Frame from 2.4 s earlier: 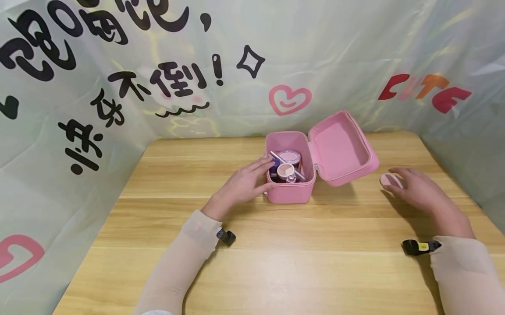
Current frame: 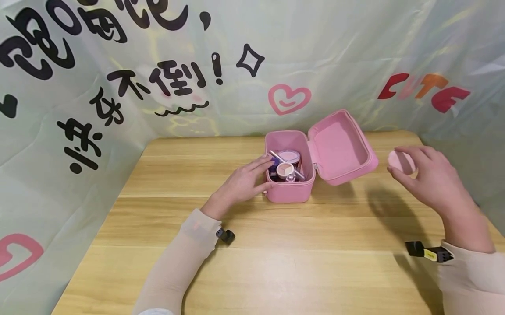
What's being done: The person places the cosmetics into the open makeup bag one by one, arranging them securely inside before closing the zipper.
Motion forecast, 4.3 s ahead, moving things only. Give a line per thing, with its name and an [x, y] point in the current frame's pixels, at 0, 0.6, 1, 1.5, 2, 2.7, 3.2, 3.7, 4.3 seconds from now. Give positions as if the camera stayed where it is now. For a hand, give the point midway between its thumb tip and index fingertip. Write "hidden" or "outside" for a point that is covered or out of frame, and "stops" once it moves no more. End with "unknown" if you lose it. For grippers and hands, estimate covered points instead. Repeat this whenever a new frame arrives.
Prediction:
round pink powder puff: [401, 162] [370, 156] [331, 155] [299, 152] [287, 153] stops
right hand: [399, 161] [370, 157] [330, 155] [299, 151] [290, 152] [289, 147] [300, 144] [328, 138] [360, 144]

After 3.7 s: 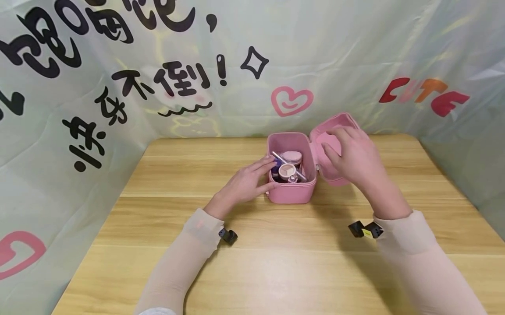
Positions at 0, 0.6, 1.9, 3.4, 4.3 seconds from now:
left hand: [281, 174] [281, 174] [281, 174] [280, 172] [271, 166]
right hand: [331, 140] [362, 145] [361, 146] [294, 160] [275, 174]

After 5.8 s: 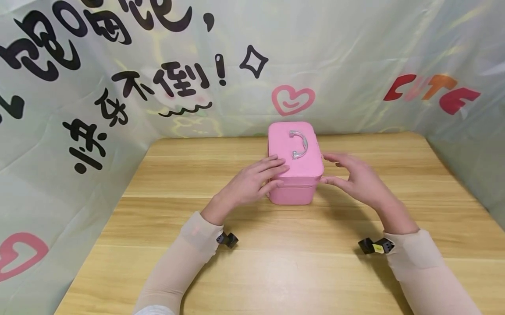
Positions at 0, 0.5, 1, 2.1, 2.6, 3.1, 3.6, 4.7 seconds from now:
left hand: [289, 177] [294, 174] [296, 170] [296, 171] [295, 172] [296, 172] stops
right hand: [328, 168] [326, 172] [324, 172] [325, 174] [327, 173] [331, 177] [333, 186] [298, 200]

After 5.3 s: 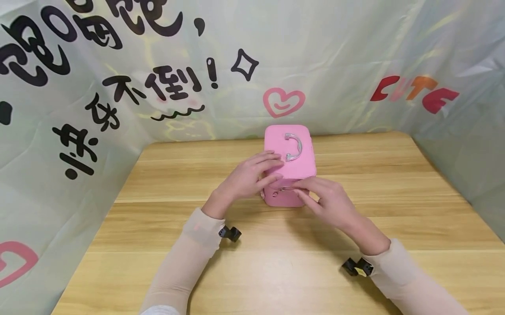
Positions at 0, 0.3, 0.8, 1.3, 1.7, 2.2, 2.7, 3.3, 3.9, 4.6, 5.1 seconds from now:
left hand: [286, 171] [282, 167] [281, 170] [283, 177] [288, 183] [287, 177] [275, 166] [279, 173] stops
right hand: [298, 191] [307, 182] [305, 178] [313, 177] [322, 172] [313, 174] [301, 182] [319, 175] [330, 166] [330, 171] [333, 169]

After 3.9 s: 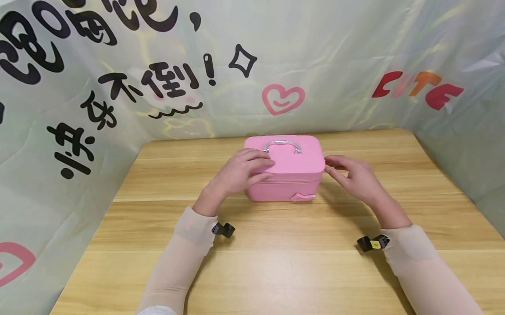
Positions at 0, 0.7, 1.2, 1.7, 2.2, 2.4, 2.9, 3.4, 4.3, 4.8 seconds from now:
right hand: [330, 165] [330, 169] [334, 168] [333, 173] [334, 183] [330, 186] [313, 190] [291, 191] [277, 191] [299, 175]

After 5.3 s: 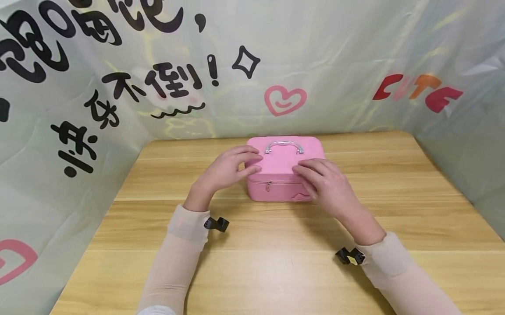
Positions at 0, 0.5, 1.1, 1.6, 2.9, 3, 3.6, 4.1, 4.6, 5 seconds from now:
left hand: [265, 164] [266, 168] [274, 177] [275, 173] [271, 176] [271, 179] [275, 185] [282, 188] stops
right hand: [301, 175] [310, 172] [319, 167] [306, 173] [288, 187] [290, 187] [302, 188] [310, 182] [319, 174] [313, 180]

